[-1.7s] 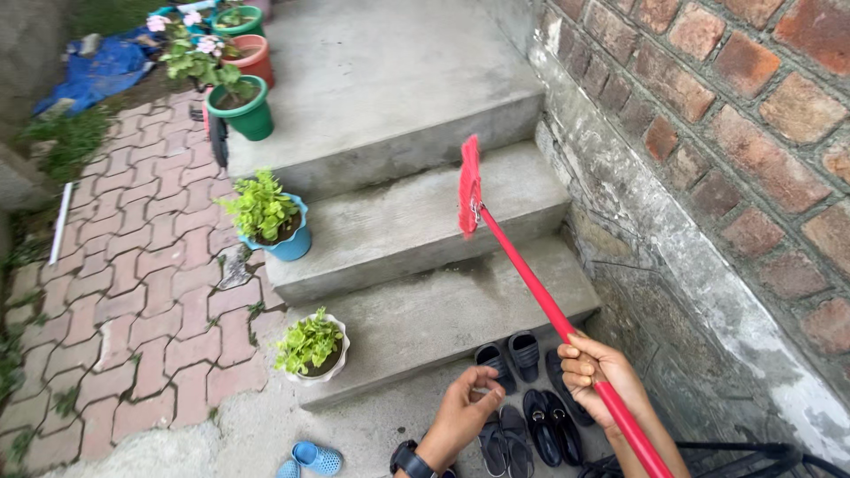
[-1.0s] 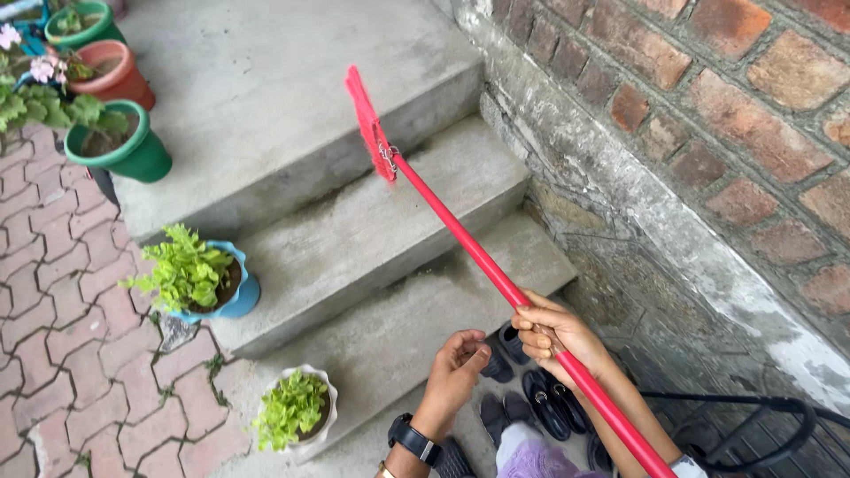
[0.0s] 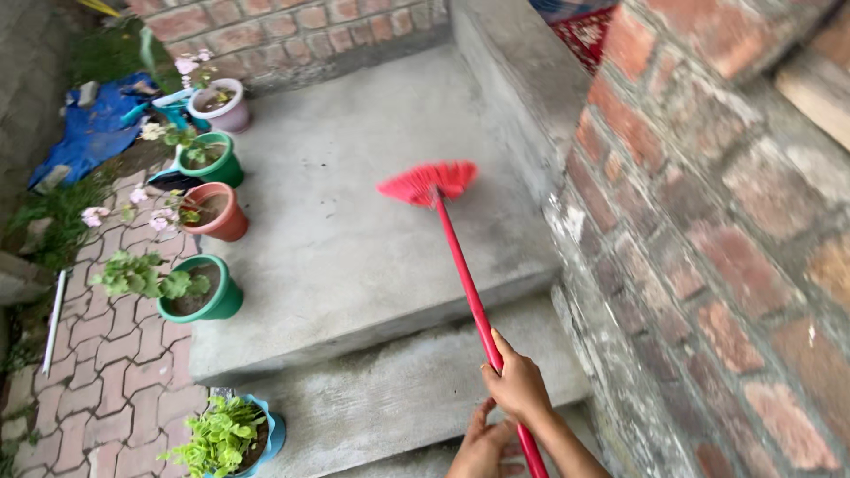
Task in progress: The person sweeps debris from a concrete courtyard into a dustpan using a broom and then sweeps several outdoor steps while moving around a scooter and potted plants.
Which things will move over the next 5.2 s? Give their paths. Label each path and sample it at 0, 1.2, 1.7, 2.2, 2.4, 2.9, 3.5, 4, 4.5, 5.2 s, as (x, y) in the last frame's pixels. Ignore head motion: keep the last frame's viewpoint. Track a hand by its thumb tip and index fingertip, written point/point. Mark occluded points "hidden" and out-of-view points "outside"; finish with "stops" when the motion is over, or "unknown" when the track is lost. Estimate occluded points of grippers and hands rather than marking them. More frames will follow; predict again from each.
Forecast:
red long-handled broom: (465, 275) (395, 97) (414, 3) (438, 42) (473, 60) (575, 87) (676, 196) (606, 120) (585, 194) (499, 231)
left hand: (511, 415)/(494, 399) (393, 66)/(398, 64) outside (485, 21)/(474, 6) (493, 39)/(484, 27) outside outside outside outside outside/(535, 5)
right hand: (483, 363)/(494, 325) (423, 144)/(415, 145) (419, 63)/(414, 65) (439, 55)/(439, 58) (487, 70)/(489, 73) (565, 96)/(564, 98) (658, 191)/(651, 189) (608, 136)/(602, 133) (560, 181)/(561, 184) (486, 207)/(492, 228)

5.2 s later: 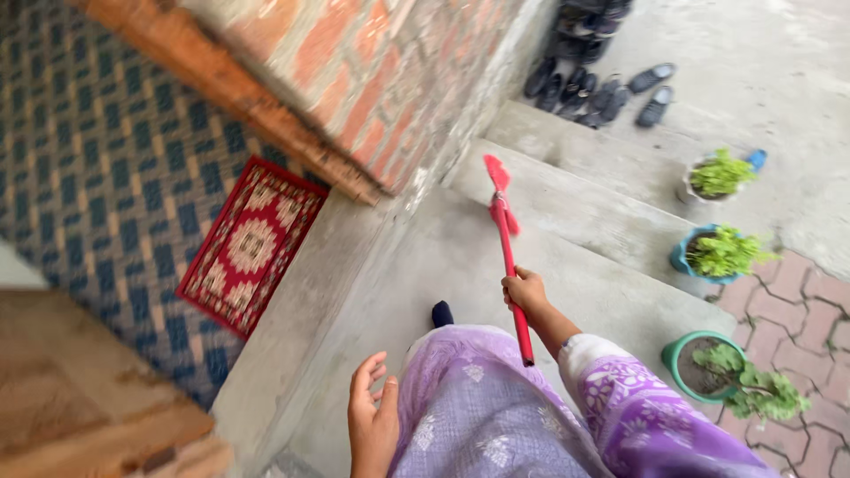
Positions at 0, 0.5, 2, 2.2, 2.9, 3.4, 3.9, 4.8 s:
red long-handled broom: (509, 259) (596, 353) (589, 407) (599, 354) (618, 294) (657, 230) (661, 243) (728, 266)
left hand: (391, 379)/(382, 354) (478, 318)/(484, 296) (559, 283)/(572, 283) (594, 266)/(608, 269) (602, 246)/(606, 249) (623, 214)/(618, 210) (729, 161)/(695, 163) (820, 198)/(784, 193)
right hand: (505, 283)/(508, 270) (592, 376)/(589, 379) (568, 396)/(577, 407) (580, 343)/(580, 345) (590, 265)/(589, 265) (629, 223)/(623, 219) (652, 243)/(650, 233) (723, 254)/(718, 245)

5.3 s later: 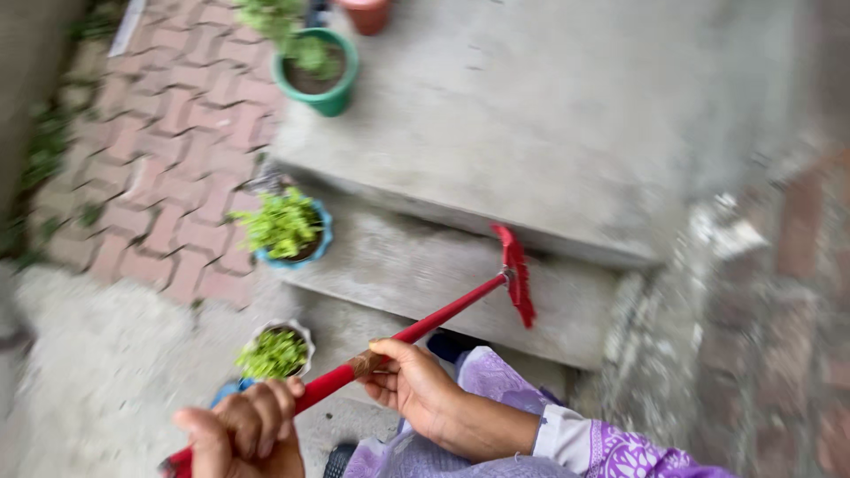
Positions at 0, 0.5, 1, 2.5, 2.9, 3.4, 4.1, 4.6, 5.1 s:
red long-handled broom: (412, 332) (581, 309) (608, 314) (467, 348) (475, 329) (419, 405) (630, 338) (517, 308) (629, 290)
left hand: (182, 417)/(251, 454) (531, 315)/(522, 352) (518, 365)/(526, 385) (559, 444)/(526, 462) (557, 465)/outside (510, 467)/outside (613, 386)/(584, 403) (572, 405)/(539, 418) (619, 324)/(603, 343)
right hand: (378, 345)/(371, 356) (532, 307)/(531, 317) (564, 330)/(563, 344) (446, 365)/(458, 381) (466, 348)/(476, 359) (420, 410)/(431, 423) (585, 327)/(585, 342) (480, 318)/(491, 335) (575, 289)/(578, 304)

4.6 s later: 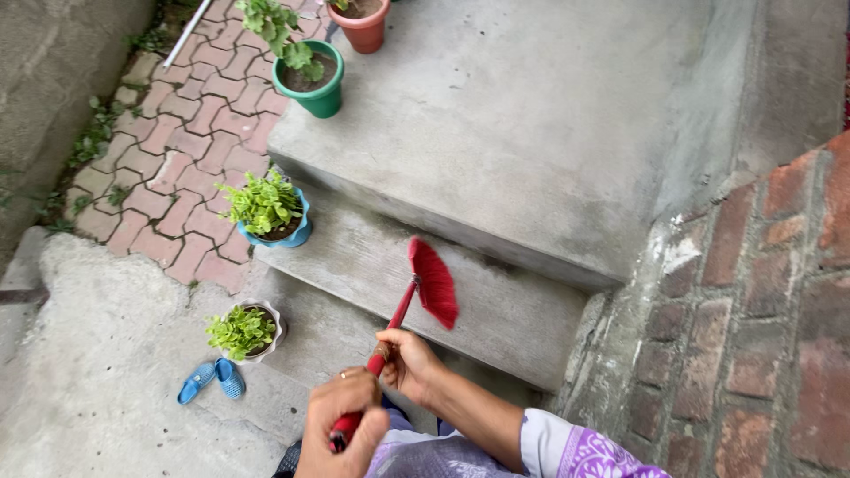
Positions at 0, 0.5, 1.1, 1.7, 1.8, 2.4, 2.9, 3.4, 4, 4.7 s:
red long-handled broom: (397, 323) (514, 318) (380, 301) (342, 321) (332, 321) (276, 316) (256, 315) (226, 349) (395, 158) (363, 176)
left hand: (386, 414)/(363, 425) (459, 343)/(445, 361) (471, 403)/(434, 409) (427, 379)/(389, 401) (409, 395)/(393, 397) (259, 359)/(240, 394) (130, 407)/(152, 432) (254, 361)/(241, 401) (167, 279)/(195, 274) (244, 323)/(257, 322)
right hand: (383, 332)/(389, 350) (489, 315)/(487, 330) (381, 316)/(394, 325) (366, 329)/(383, 339) (358, 327)/(376, 339) (303, 327)/(319, 333) (291, 324)/(298, 336) (258, 365)/(276, 367) (400, 146)/(389, 173) (384, 171)/(378, 174)

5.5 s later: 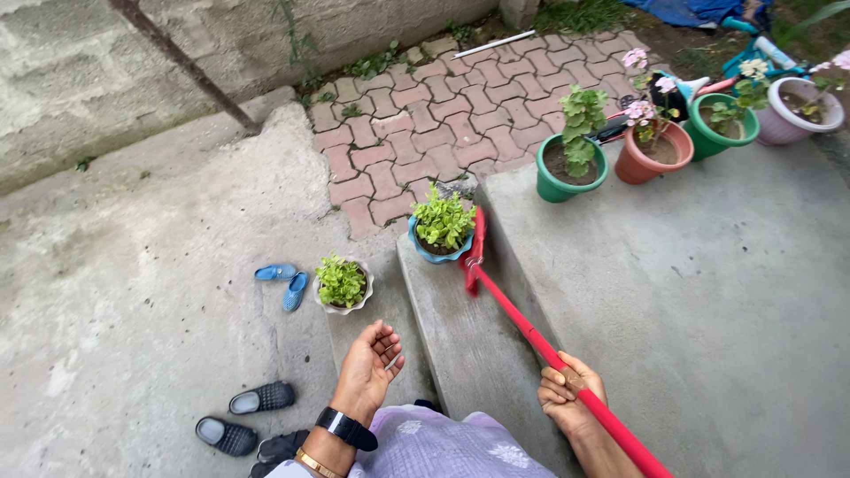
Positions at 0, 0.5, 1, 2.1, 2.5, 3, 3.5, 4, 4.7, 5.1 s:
red long-handled broom: (538, 341) (543, 355) (452, 380) (334, 408) (299, 388) (271, 338) (213, 301) (211, 327) outside outside
left hand: (378, 323)/(386, 332) (350, 347)/(359, 354) (302, 390)/(314, 396) outside (152, 466)/(167, 462) (213, 343)/(222, 345) (190, 283)/(197, 279) (170, 310)/(178, 310) (198, 438)/(205, 441) outside
right hand: (566, 352)/(579, 378) (559, 374)/(565, 386) (473, 374)/(480, 390) (350, 392)/(333, 407) (308, 373)/(296, 387) (278, 329)/(281, 337) (215, 307)/(209, 318) (202, 330)/(189, 343) outside outside

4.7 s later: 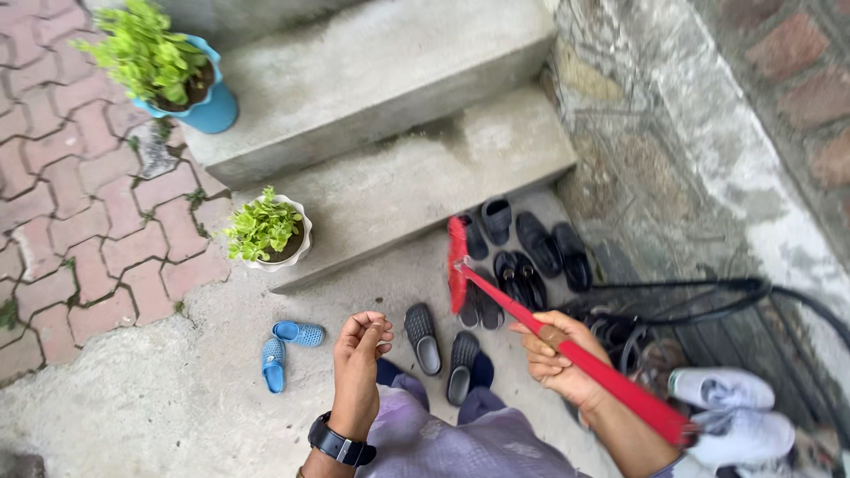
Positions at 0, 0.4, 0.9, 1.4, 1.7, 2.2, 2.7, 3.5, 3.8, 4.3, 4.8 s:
red long-handled broom: (538, 328) (618, 228) (597, 115) (464, 177) (445, 148) (460, 190) (437, 196) (447, 270) (432, 350) (408, 304) (391, 374)
left hand: (377, 324)/(382, 319) (424, 261)/(430, 257) (445, 202)/(450, 202) (374, 172)/(379, 171) (326, 147)/(331, 146) (281, 177)/(286, 175) (290, 291)/(293, 287) (325, 477)/(330, 469) outside outside outside
right hand: (541, 317)/(512, 326) (633, 221)/(600, 233) (605, 118)/(599, 129) (484, 175)/(473, 179) (451, 153)/(447, 140) (471, 188)/(461, 181) (437, 208)/(435, 196) (453, 285)/(448, 274) (441, 351)/(445, 350) (418, 311)/(426, 313) (395, 362)/(403, 356)

